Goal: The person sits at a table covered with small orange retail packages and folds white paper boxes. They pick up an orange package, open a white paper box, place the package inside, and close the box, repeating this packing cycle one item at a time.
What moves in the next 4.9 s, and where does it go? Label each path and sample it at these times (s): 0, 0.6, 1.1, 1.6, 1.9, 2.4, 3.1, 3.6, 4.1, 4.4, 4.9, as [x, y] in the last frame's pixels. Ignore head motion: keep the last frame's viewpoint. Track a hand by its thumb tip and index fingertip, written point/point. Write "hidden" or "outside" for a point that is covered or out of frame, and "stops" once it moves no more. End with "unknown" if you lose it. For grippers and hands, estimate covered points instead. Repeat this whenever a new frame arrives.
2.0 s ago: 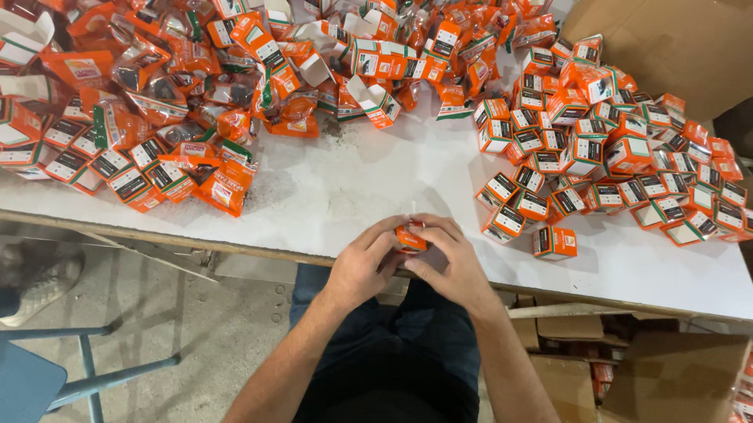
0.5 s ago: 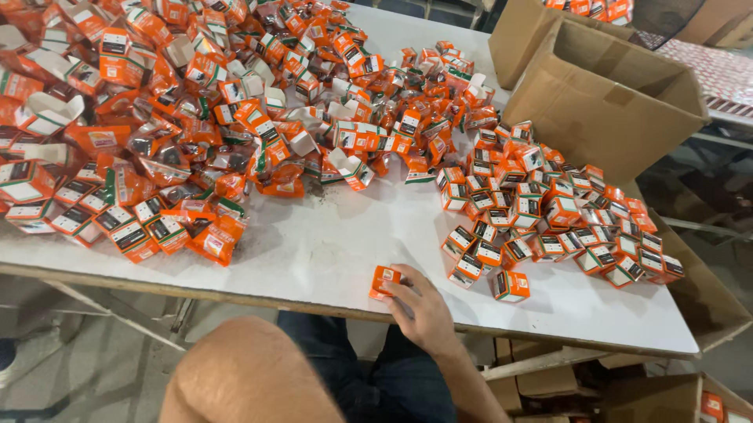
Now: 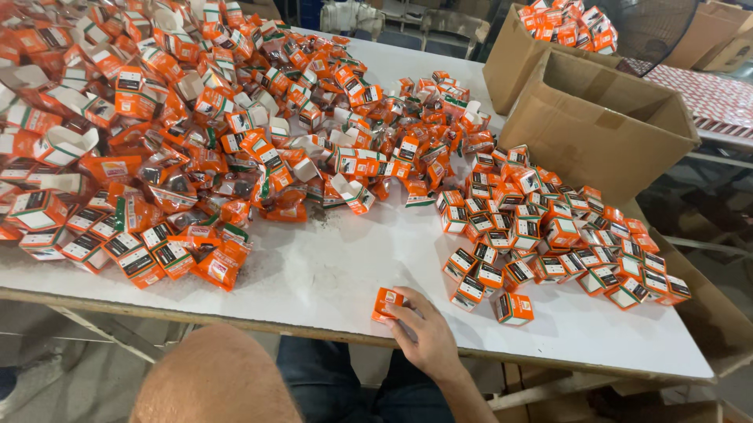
small orange and white box: [387, 304] [399, 306] [470, 263] stops
small orange and white box: [353, 195] [353, 195] [360, 202] [334, 255] [316, 294] [356, 301] [384, 313] [386, 309] stops
orange plastic packet: hidden hidden hidden [388, 191] [394, 218] [412, 303] [416, 308] [423, 326] [390, 308] [393, 303] [392, 314]
right hand: [389, 322]/[390, 307] [401, 326]/[405, 302] [451, 277]/[464, 257] [384, 200]/[389, 176] [376, 239]/[383, 210] [410, 304]/[408, 296] [405, 303]/[411, 287] [412, 341]/[429, 298] [388, 333]/[388, 301] [392, 318]/[397, 301] [398, 318]/[401, 300]

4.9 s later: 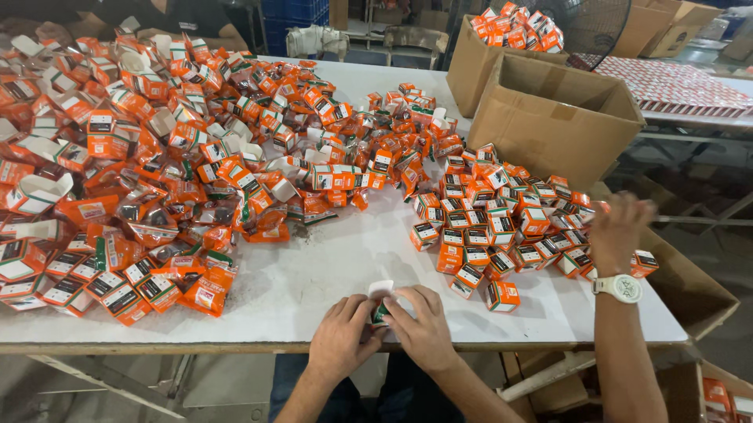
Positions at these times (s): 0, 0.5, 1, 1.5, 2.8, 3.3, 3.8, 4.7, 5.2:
orange plastic packet: [207, 293] [207, 293] [207, 293] [207, 293] [360, 306] [380, 316] [396, 308] [428, 306] [404, 323]
small orange and white box: hidden hidden hidden hidden hidden hidden [367, 294] [382, 307] [379, 330]
orange plastic packet: hidden hidden hidden hidden hidden hidden [310, 274] [289, 271] [289, 271]
left hand: [380, 333]/[373, 302] [379, 331]/[382, 309] [376, 330]/[375, 316] [377, 334]/[370, 306] [318, 207]/[319, 200] [354, 205]/[367, 169] [352, 298]/[369, 266] [373, 328]/[377, 312] [370, 360]/[369, 337]
right hand: [386, 315]/[387, 298] [388, 322]/[386, 302] [389, 318]/[384, 303] [388, 324]/[386, 308] [357, 321]/[365, 295] [369, 318]/[379, 303] [380, 307]/[384, 288] [409, 298]/[422, 283] [390, 318]/[397, 299]

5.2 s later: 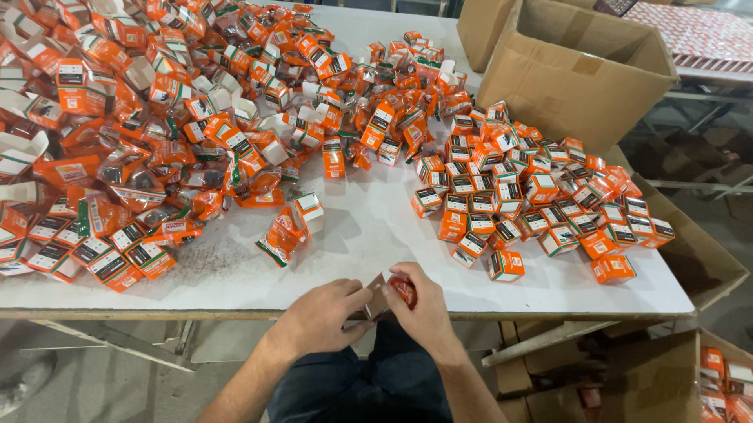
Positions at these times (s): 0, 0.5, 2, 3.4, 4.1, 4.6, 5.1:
orange plastic packet: [402, 290] hidden [370, 272] hidden hidden hidden hidden
small orange and white box: [375, 298] [376, 289] [371, 276] [381, 272] stops
left hand: [366, 328]/[365, 305] [369, 324]/[362, 281] [363, 294]/[370, 254] [369, 295]/[366, 276] stops
right hand: [388, 286]/[395, 267] [395, 277]/[393, 264] [368, 282]/[374, 260] [385, 274]/[388, 254] [377, 285]/[377, 272] [386, 285]/[381, 272] [388, 287]/[386, 278]

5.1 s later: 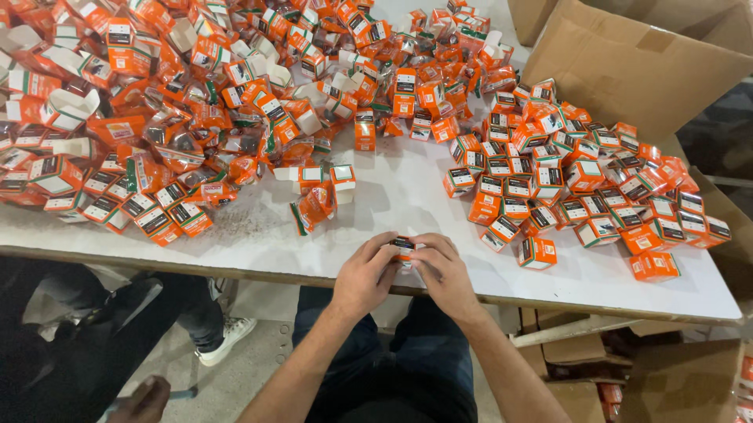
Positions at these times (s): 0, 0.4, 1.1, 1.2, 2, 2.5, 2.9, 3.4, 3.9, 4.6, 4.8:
small orange and white box: [402, 248] [409, 244] [461, 199] stops
small orange and white box: [342, 182] [342, 182] [342, 182] [342, 182] [342, 182] [398, 264] [401, 267] [404, 260] [403, 245] [400, 245] [404, 254]
orange plastic packet: [244, 168] [244, 168] [241, 160] [275, 185] [397, 264] [430, 261] [435, 258] [437, 253] [425, 249] [406, 238] [402, 249]
left hand: [396, 266]/[396, 250] [393, 264]/[397, 247] [247, 172]/[237, 165] [279, 197]/[267, 188] [344, 203]/[348, 186] [400, 255]/[412, 240] [404, 281]/[407, 257] [387, 270]/[391, 258] [407, 262]/[403, 228] [402, 261]/[400, 220] [404, 263]/[404, 225]
right hand: [414, 264]/[412, 255] [411, 261]/[415, 251] [418, 250]/[419, 238] [403, 254]/[408, 235] [404, 274]/[399, 260] [415, 258]/[426, 249] [426, 252]/[430, 243] [429, 247]/[432, 238] [417, 266]/[427, 225] [402, 254]/[407, 223] [399, 258]/[404, 239]

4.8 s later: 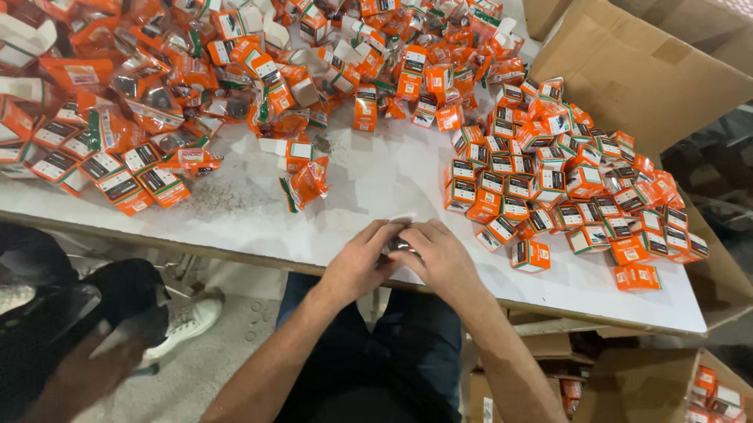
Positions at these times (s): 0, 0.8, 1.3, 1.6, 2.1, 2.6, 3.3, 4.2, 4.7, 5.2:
small orange and white box: [397, 248] [397, 248] [401, 241] [399, 240] [397, 249] [398, 246] [475, 233] stops
orange plastic packet: [306, 183] [306, 183] [306, 183] [306, 183] [306, 183] [306, 183] [370, 224] [417, 256] [413, 252] [407, 247]
small orange and white box: [295, 153] [295, 153] [295, 153] [295, 153] [295, 153] [295, 153] [295, 153] [387, 243] [391, 242] [392, 253]
left hand: [400, 261]/[405, 222] [399, 266]/[393, 234] [395, 267]/[398, 241] [393, 268]/[397, 242] [392, 267]/[384, 240] [394, 267]/[394, 259] [301, 186]/[287, 173] [376, 268]/[386, 257] [392, 269]/[382, 244] [388, 269]/[392, 229]
right hand: [395, 255]/[402, 235] [404, 257]/[405, 239] [405, 260]/[417, 229] [411, 256]/[405, 241] [403, 264]/[399, 243] [399, 271]/[398, 250] [358, 244]/[368, 219] [400, 252]/[408, 226] [412, 238]/[412, 222] [393, 257]/[420, 236]

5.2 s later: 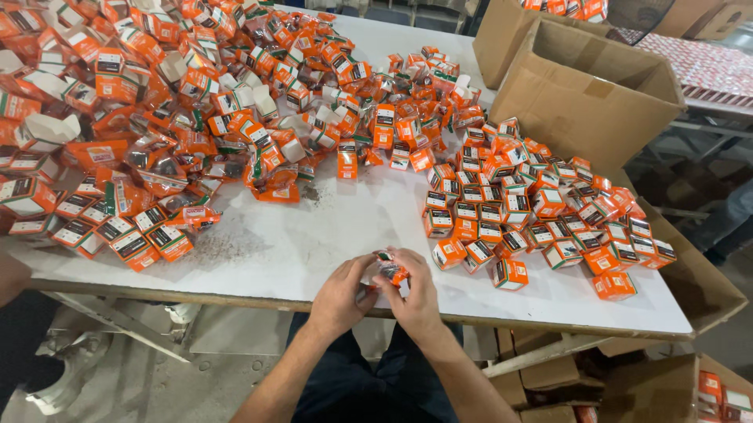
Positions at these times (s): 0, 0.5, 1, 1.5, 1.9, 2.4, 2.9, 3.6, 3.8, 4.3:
small orange and white box: [378, 277] [382, 272] [380, 272] [382, 266] [383, 276] [381, 276] [431, 235] stops
orange plastic packet: hidden hidden hidden hidden hidden hidden hidden [354, 239] [362, 257] [400, 271]
small orange and white box: [347, 161] [347, 161] [347, 161] [347, 161] [347, 161] [347, 161] [347, 161] [359, 151] [331, 154] [337, 159]
left hand: [376, 292]/[375, 255] [377, 295]/[378, 259] [377, 294]/[377, 270] [374, 289]/[377, 274] [371, 292]/[367, 274] [376, 293]/[378, 280] [389, 172]/[400, 162] [383, 184]/[374, 148] [387, 180]/[374, 140] [405, 180]/[411, 149]
right hand: [377, 277]/[397, 255] [386, 279]/[388, 252] [393, 275]/[387, 256] [390, 282]/[387, 272] [383, 297]/[381, 274] [389, 296]/[383, 276] [437, 257]/[439, 243] [350, 257]/[356, 233] [356, 270]/[362, 250] [392, 259]/[385, 253]

